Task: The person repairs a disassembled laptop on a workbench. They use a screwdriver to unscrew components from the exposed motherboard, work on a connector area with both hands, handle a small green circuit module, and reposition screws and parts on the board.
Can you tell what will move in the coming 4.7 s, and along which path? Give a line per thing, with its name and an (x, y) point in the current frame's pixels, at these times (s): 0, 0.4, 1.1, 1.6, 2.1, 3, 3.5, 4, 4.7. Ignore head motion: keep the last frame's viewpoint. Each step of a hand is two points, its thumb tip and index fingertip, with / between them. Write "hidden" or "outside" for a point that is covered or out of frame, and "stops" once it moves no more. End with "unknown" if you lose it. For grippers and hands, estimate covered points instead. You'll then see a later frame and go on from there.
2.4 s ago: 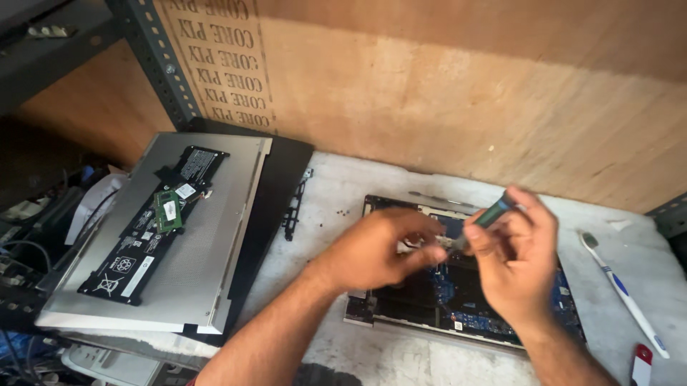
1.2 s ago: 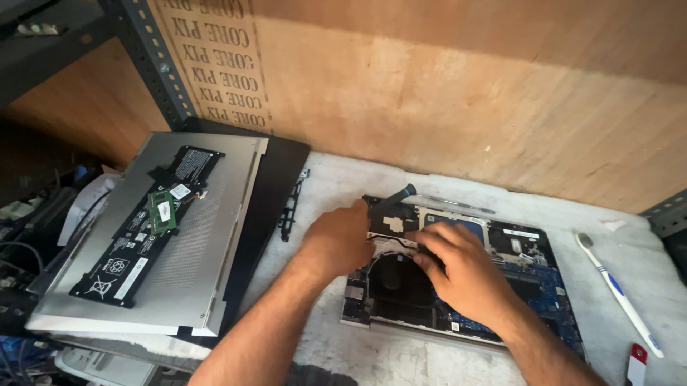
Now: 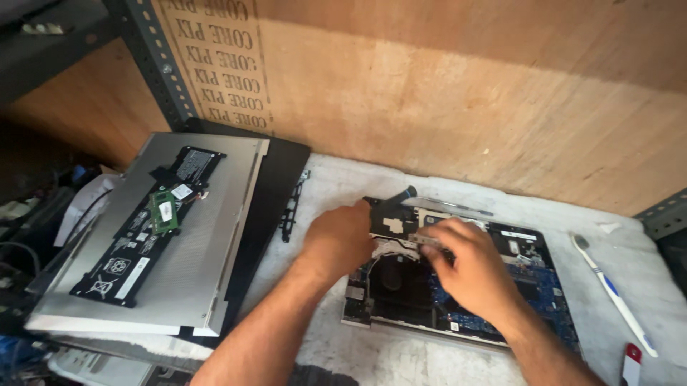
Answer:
dark green precision screwdriver: (384, 207) (410, 208) (432, 237) (446, 241) (441, 235) (442, 249) (436, 243) (426, 222) (415, 211)
left hand: (376, 241)/(363, 220) (409, 233)/(392, 226) (411, 246)/(407, 239) (425, 254)/(419, 243) (428, 254)/(415, 241) (427, 271)/(417, 253) (421, 263)/(410, 251) (409, 245)/(405, 241) (411, 243)/(405, 234)
right hand: (425, 248)/(421, 231) (462, 225)/(457, 217) (492, 247)/(481, 237) (458, 258)/(454, 254) (458, 257)/(442, 251) (477, 238)/(466, 227) (443, 279)/(434, 260) (437, 284)/(433, 266) (433, 279)/(433, 267)

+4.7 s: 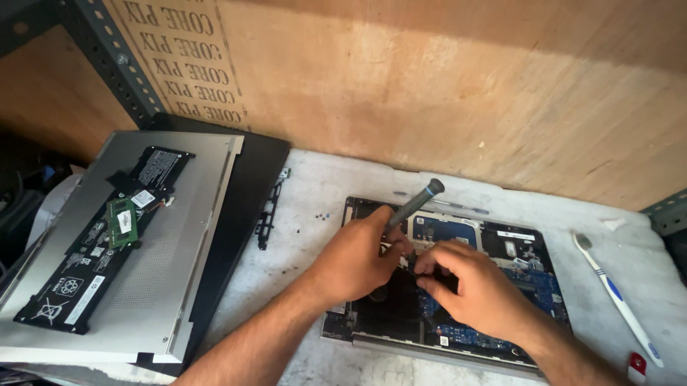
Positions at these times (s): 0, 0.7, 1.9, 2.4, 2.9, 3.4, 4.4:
dark green precision screwdriver: (400, 216) (374, 210) (301, 230) stops
left hand: (398, 248)/(392, 238) (369, 233)/(353, 233) (417, 288)/(410, 273) (408, 283)/(409, 270) (415, 288)/(413, 270) (409, 283)/(414, 266) (405, 273)/(409, 265)
right hand: (422, 285)/(423, 272) (422, 268)/(419, 261) (442, 270)/(431, 266) (442, 282)/(425, 277) (433, 281)/(428, 276) (424, 273)/(424, 268) (422, 277)/(425, 262)

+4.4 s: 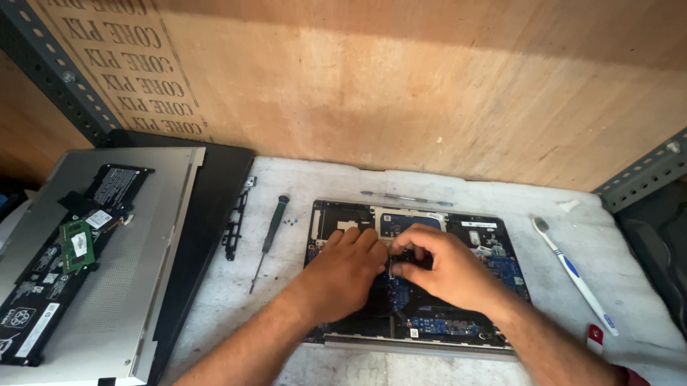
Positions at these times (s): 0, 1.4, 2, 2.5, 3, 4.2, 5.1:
right hand: (393, 273)/(394, 257) (403, 280)/(392, 275) (399, 276)/(394, 267) (401, 276)/(394, 266) (413, 264)/(402, 261) (411, 277)/(395, 274) (417, 269)/(398, 265)

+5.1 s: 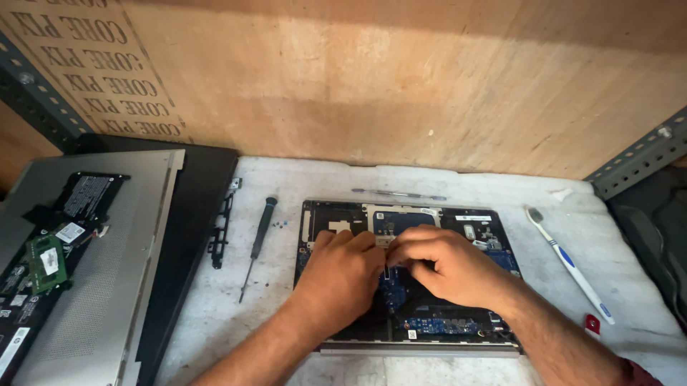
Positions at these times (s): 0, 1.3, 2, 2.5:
left hand: (376, 269)/(375, 272) (363, 285)/(379, 281) (367, 293)/(381, 287) (377, 292)/(381, 288)
right hand: (412, 267)/(393, 264) (414, 281)/(387, 274) (484, 207)/(469, 205) (469, 222)/(455, 219)

